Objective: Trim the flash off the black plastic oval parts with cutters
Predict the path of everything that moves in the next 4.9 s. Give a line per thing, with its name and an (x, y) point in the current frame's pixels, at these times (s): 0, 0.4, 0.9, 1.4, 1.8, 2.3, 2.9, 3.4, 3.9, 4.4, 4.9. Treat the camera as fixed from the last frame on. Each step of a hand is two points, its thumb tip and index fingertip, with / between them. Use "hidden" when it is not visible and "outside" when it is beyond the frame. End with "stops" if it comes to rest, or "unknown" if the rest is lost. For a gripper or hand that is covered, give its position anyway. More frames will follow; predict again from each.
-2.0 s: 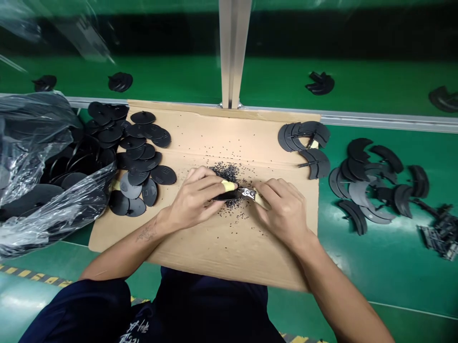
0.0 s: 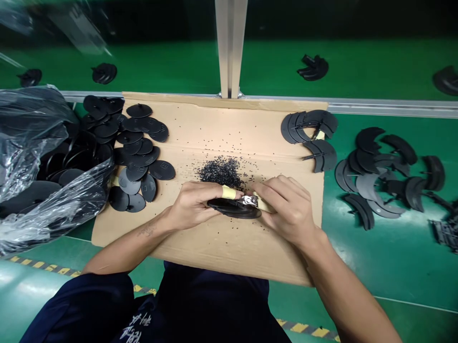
yellow-handled cutters: (255, 201) (253, 203) (251, 192) (257, 188) (254, 196) (244, 210) (281, 197) (261, 205) (281, 199) (293, 185) (282, 188)
black oval plastic assembly: (233, 208) (232, 208) (235, 201) (196, 112) (183, 74) (162, 68) stops
black curved plastic piece: (313, 68) (313, 68) (313, 68) (313, 68) (313, 68) (314, 73) (296, 85) (238, 185) (257, 179) (258, 182) (256, 185)
black oval plastic disc: hidden hidden hidden hidden hidden hidden hidden hidden (103, 97) (201, 156) (239, 182)
left hand: (235, 209)/(243, 198) (236, 209)/(243, 201) (234, 203)/(240, 195) (192, 97)/(192, 119) (185, 78)/(187, 70) (309, 84)/(311, 90) (296, 76)/(298, 77) (190, 144)/(189, 147) (115, 83)/(106, 73) (182, 146)/(197, 142) (241, 185)/(240, 160)
right hand: (254, 192)/(249, 186) (257, 190)/(250, 191) (268, 184)/(254, 183) (263, 184)/(253, 179) (258, 194)/(252, 185) (244, 212)/(244, 202) (286, 192)/(272, 180) (251, 198)/(246, 198) (258, 188)/(262, 186) (262, 181)/(274, 190) (256, 185)/(257, 180)

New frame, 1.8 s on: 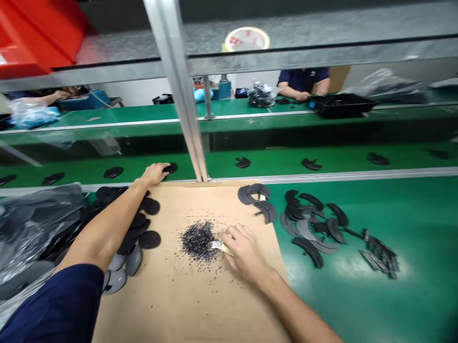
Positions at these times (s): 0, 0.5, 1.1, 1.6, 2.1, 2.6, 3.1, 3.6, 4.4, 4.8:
yellow-handled cutters: (221, 247) (214, 262) (234, 240) (219, 247) (230, 239) (236, 228) (231, 232) (232, 235) (226, 241) (225, 242)
black oval plastic assembly: (170, 169) (157, 167) stops
black curved plastic piece: (243, 163) (244, 165) (237, 171) (208, 239) (221, 231) (222, 234) (222, 237) (223, 238) (215, 245) (212, 245)
black oval plastic disc: hidden hidden hidden hidden (110, 183) (177, 216) (204, 232) (203, 234) (199, 242) (197, 242)
left hand: (171, 170)/(172, 166) (238, 173)/(242, 174) (230, 169)/(232, 169) (170, 210)/(170, 212) (122, 175)/(118, 170) (166, 211)/(175, 207) (206, 235)/(203, 216) (206, 234)/(207, 223) (205, 238)/(207, 231) (206, 241)/(208, 230)
right hand: (224, 245)/(218, 237) (214, 263)/(213, 253) (238, 236)/(225, 228) (213, 244)/(208, 243) (215, 233)/(219, 233) (217, 228)/(228, 235) (214, 232)/(217, 230) (212, 233)/(216, 233) (210, 238)/(212, 239) (209, 241)/(210, 241)

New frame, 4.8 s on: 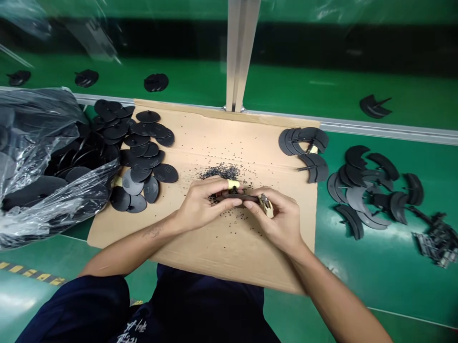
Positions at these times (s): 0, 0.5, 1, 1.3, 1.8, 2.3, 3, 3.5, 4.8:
yellow-handled cutters: (266, 205) (262, 212) (262, 213) (269, 211) (253, 202) (252, 206) (251, 199) (239, 222) (253, 206)
black curved plastic piece: (241, 198) (237, 204) (237, 204) (238, 200) (225, 198) (226, 204) (226, 197) (234, 201) (234, 210)
black oval plastic disc: (229, 197) (228, 203) (228, 203) (229, 199) (222, 198) (223, 203) (223, 198) (232, 201) (231, 210)
left hand: (242, 199)/(244, 186) (242, 209)/(247, 193) (241, 210)/(248, 196) (233, 219)/(249, 193) (234, 203)/(240, 190) (238, 213)/(245, 198) (233, 200)/(237, 191) (223, 194)/(236, 192) (229, 203)/(239, 199)
right hand: (244, 199)/(245, 199) (243, 205)/(242, 202) (244, 206)/(241, 203) (243, 205)/(245, 203) (251, 197)/(244, 193) (250, 200)/(243, 195) (251, 198)/(244, 191) (247, 206)/(236, 207) (263, 196)/(251, 194)

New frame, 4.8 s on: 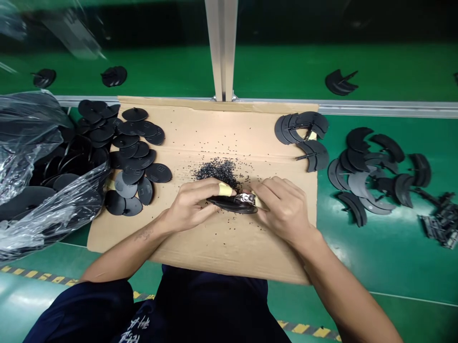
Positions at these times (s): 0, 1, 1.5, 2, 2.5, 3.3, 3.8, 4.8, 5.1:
yellow-handled cutters: (251, 200) (262, 193) (259, 195) (243, 201) (239, 207) (304, 181) (285, 191) (280, 190) (277, 191)
black curved plastic piece: (233, 205) (222, 190) (203, 144) (181, 81) (137, 78) stops
black oval plastic disc: (230, 205) (218, 191) (203, 144) (181, 81) (137, 78) stops
black curved plastic piece: (341, 83) (341, 83) (341, 83) (341, 83) (335, 86) (267, 154) (254, 176) (255, 180) (250, 181)
black oval plastic disc: hidden hidden hidden hidden hidden hidden (130, 111) (242, 176) (226, 182)
left hand: (225, 199)/(235, 194) (227, 194)/(235, 183) (197, 133)/(203, 137) (180, 74)/(183, 81) (344, 88)/(345, 87) (272, 153)/(266, 140) (146, 103)/(146, 108) (229, 182)/(242, 170) (231, 179)/(230, 162)
right hand: (260, 188)/(248, 187) (249, 192)/(244, 186) (250, 189)/(247, 182) (248, 204)/(240, 190) (242, 209)/(240, 199) (280, 174)/(275, 169) (251, 185)/(269, 192) (250, 184)/(252, 182) (246, 187)/(247, 183)

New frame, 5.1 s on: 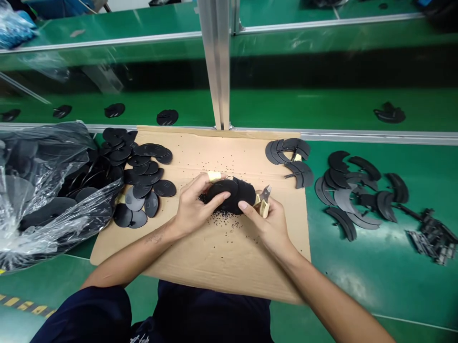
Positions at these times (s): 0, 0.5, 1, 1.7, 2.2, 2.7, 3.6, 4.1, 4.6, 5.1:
yellow-handled cutters: (264, 203) (261, 206) (268, 198) (266, 208) (264, 216) (246, 207) (243, 223) (242, 223) (250, 207) (241, 225)
black curved plastic piece: (243, 195) (239, 196) (240, 195) (239, 193) (229, 208) (219, 202) (218, 212) (218, 212) (212, 205) (213, 224)
black oval plastic disc: (222, 194) (225, 195) (231, 198) (229, 194) (222, 206) (215, 202) (214, 212) (214, 212) (209, 206) (210, 227)
left hand: (226, 192)/(224, 178) (228, 189)/(222, 178) (236, 200)/(237, 196) (235, 200)/(239, 183) (225, 210)/(234, 198) (218, 204)/(223, 192) (226, 218)/(228, 203) (225, 214)/(228, 204) (223, 212)/(225, 200) (222, 217)/(224, 218)
right hand: (238, 199)/(240, 197) (236, 200)/(239, 200) (228, 188)/(226, 180) (211, 184)/(213, 180) (244, 208)/(243, 201) (238, 205)/(235, 198) (234, 214)/(228, 213) (234, 213)/(229, 215) (232, 209)/(235, 202) (230, 218)/(227, 218)

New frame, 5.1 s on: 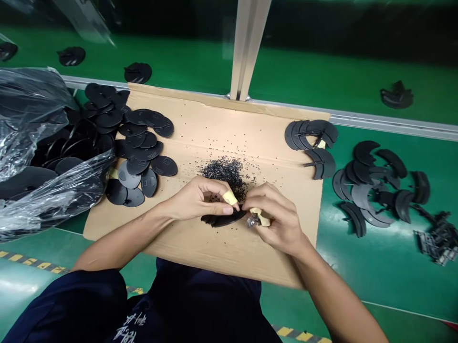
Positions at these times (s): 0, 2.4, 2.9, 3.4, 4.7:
yellow-handled cutters: (258, 219) hidden hidden hidden (255, 198)
black curved plastic piece: (225, 215) (230, 179) (238, 175) (235, 173) (231, 199)
black oval plastic disc: (221, 218) (228, 180) (237, 176) (230, 173) (228, 200)
left hand: (238, 210)/(238, 209) (240, 187)/(242, 168) (234, 177)/(237, 170) (233, 178)/(234, 167) (228, 194)/(240, 187)

